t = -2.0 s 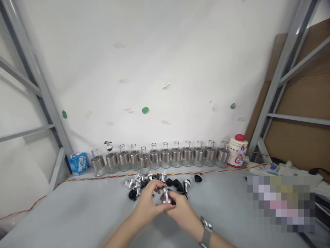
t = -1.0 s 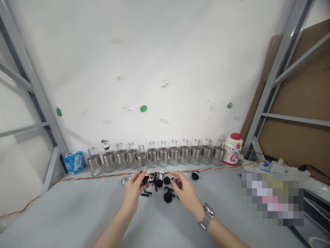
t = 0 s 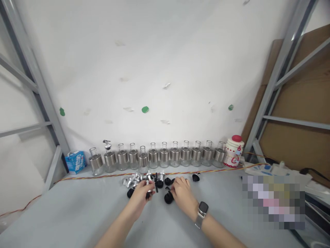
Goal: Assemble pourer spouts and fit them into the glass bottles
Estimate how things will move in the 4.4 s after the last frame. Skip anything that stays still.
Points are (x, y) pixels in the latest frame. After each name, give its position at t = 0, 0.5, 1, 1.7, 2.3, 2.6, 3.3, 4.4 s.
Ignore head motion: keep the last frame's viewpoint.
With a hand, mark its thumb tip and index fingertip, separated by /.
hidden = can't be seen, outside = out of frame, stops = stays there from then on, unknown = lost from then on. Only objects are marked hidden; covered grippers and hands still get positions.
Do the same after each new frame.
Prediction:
silver pourer spout: (149, 189) (149, 190) (153, 190) (152, 187) (153, 184) (154, 187) (159, 192) (159, 196)
small black spout lever: (168, 189) (170, 189) (165, 187) (164, 185) (165, 185) (165, 187) (163, 193) (162, 190)
left hand: (156, 184)/(153, 183) (156, 185)/(154, 184) (161, 185)/(161, 187) (160, 184)/(162, 183) (161, 184)/(159, 182) unknown
right hand: (173, 189)/(172, 191) (173, 189)/(171, 189) (170, 191)/(167, 192) (166, 185)/(165, 193) (167, 184)/(167, 194) (168, 186)/(168, 195) (164, 193)/(167, 201) (166, 191)/(165, 202)

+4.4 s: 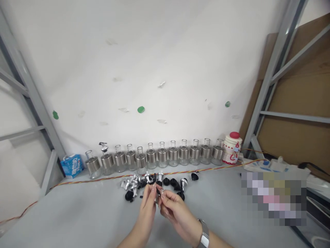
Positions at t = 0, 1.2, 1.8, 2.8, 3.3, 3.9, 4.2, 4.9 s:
silver pourer spout: (157, 198) (157, 199) (158, 200) (157, 199) (158, 200) (149, 185) (154, 189) (157, 196)
small black spout lever: (159, 192) (158, 195) (160, 194) (159, 194) (160, 194) (166, 182) (165, 184) (161, 194)
left hand: (154, 188)/(158, 189) (154, 189)/(158, 189) (156, 188)/(158, 190) (155, 186)/(159, 185) (158, 187)/(160, 193) (155, 183)/(155, 182) (161, 191)/(160, 178) (168, 206)/(170, 187)
right hand: (163, 193)/(162, 204) (162, 196)/(163, 206) (161, 194)/(165, 204) (162, 195)/(164, 205) (162, 194)/(163, 204) (169, 184)/(169, 193) (168, 187)/(170, 196) (163, 194)/(165, 206)

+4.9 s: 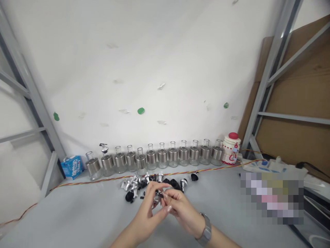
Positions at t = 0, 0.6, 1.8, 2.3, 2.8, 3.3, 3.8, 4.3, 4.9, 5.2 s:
silver pourer spout: (157, 196) (158, 201) (158, 200) (157, 202) (157, 202) (158, 203) (158, 204) (156, 204) (157, 201) (149, 193)
small black spout lever: (161, 194) (161, 198) (160, 194) (159, 197) (159, 197) (160, 198) (155, 196) (155, 193) (155, 191) (148, 189)
left hand: (169, 206)/(170, 187) (166, 202)/(170, 190) (157, 187)/(168, 191) (156, 188)/(168, 193) (156, 188)/(168, 194) (158, 191)/(168, 196) (161, 194)/(167, 202) (158, 188)/(166, 194) (161, 189)/(167, 192) (149, 179)/(157, 188)
right hand: (163, 194)/(165, 206) (162, 202)/(171, 208) (164, 195)/(164, 204) (163, 196)/(165, 211) (163, 198)/(154, 193) (163, 197)/(164, 210) (164, 196)/(165, 207) (162, 198)/(162, 208) (162, 194)/(163, 206) (166, 184)/(162, 205)

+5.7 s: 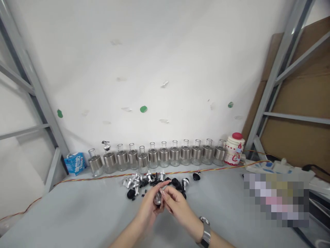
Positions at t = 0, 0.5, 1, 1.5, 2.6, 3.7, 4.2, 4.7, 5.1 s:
silver pourer spout: (158, 198) (158, 200) (159, 203) (160, 204) (168, 196) (187, 175) (189, 179) stops
round black pourer cap: (183, 196) (183, 196) (183, 196) (183, 196) (183, 196) (183, 196) (180, 197) (177, 184) (176, 182)
round black pourer cap: hidden hidden hidden hidden hidden (169, 198) (163, 199) (149, 191) (147, 194)
left hand: (160, 185)/(168, 182) (158, 184)/(169, 187) (160, 188)/(169, 193) (160, 189)/(164, 200) (158, 183)/(162, 183) (165, 199)/(168, 185) (163, 200)/(165, 198) (152, 191)/(151, 190) (134, 175)/(127, 178)
right hand: (162, 190)/(164, 200) (162, 193)/(165, 202) (161, 199)/(166, 206) (163, 198)/(169, 204) (165, 200)/(167, 196) (186, 175)/(184, 173) (180, 197)/(178, 192) (176, 179)/(178, 180) (178, 176)/(179, 179)

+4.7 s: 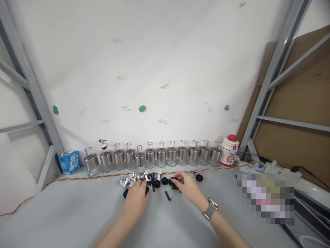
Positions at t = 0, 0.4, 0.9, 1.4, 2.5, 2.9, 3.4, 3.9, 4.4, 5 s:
silver pourer spout: hidden hidden hidden hidden (155, 180) (156, 189) (159, 192) (160, 194) (161, 191) (166, 197)
round black pourer cap: (174, 183) (173, 181) (167, 183) (167, 183) (165, 181) (162, 188) (163, 191) (164, 193) (165, 191) (169, 197)
left hand: (148, 191)/(148, 190) (131, 175)/(123, 177) (136, 183)/(131, 181) (139, 175)/(138, 179) (156, 183)/(156, 175) (162, 195)/(158, 179) (162, 196)/(159, 200) (163, 198)/(159, 202) (165, 198)/(160, 196) (166, 196)/(164, 208)
right hand: (173, 178)/(174, 179) (174, 175)/(175, 179) (169, 180)/(170, 184) (169, 176)/(170, 185) (170, 178)/(168, 181) (165, 184)/(165, 187) (165, 189)/(166, 189) (165, 193)/(167, 193) (168, 182)/(167, 186) (165, 183)/(169, 200)

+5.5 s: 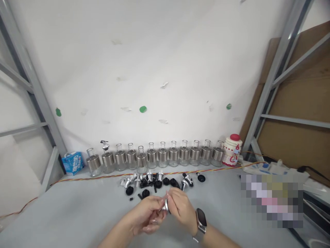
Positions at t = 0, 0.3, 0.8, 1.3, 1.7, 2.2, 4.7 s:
silver pourer spout: (165, 205) (161, 193) (167, 198) (164, 194) (151, 180) (146, 181) (156, 183)
round black pourer cap: (169, 205) (166, 191) (172, 197) (170, 193) (154, 179) hidden hidden
small black spout lever: (169, 197) (169, 197) (169, 197) (169, 197) (169, 197) (165, 198) (165, 181)
left hand: (166, 196)/(165, 212) (160, 185)/(163, 202) (166, 203)/(165, 199) (168, 198)/(166, 183) (149, 176)/(152, 176) (151, 178)/(151, 179) (159, 183)/(161, 186)
right hand: (167, 193)/(167, 207) (174, 179)/(175, 199) (172, 181)/(173, 195) (170, 179)/(166, 199) (174, 180)/(175, 184) (171, 199)/(170, 199) (168, 181)/(167, 179)

